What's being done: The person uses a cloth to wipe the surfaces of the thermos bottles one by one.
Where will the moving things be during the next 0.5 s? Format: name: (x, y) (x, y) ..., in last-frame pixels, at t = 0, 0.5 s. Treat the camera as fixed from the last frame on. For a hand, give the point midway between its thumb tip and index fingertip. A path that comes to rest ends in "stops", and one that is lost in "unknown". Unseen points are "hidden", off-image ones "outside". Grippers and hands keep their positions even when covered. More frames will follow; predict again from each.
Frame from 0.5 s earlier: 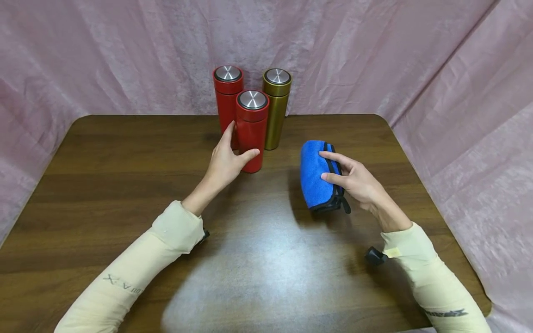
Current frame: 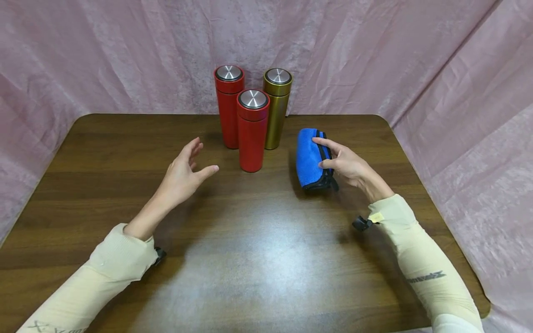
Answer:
left hand: (207, 151) (189, 163)

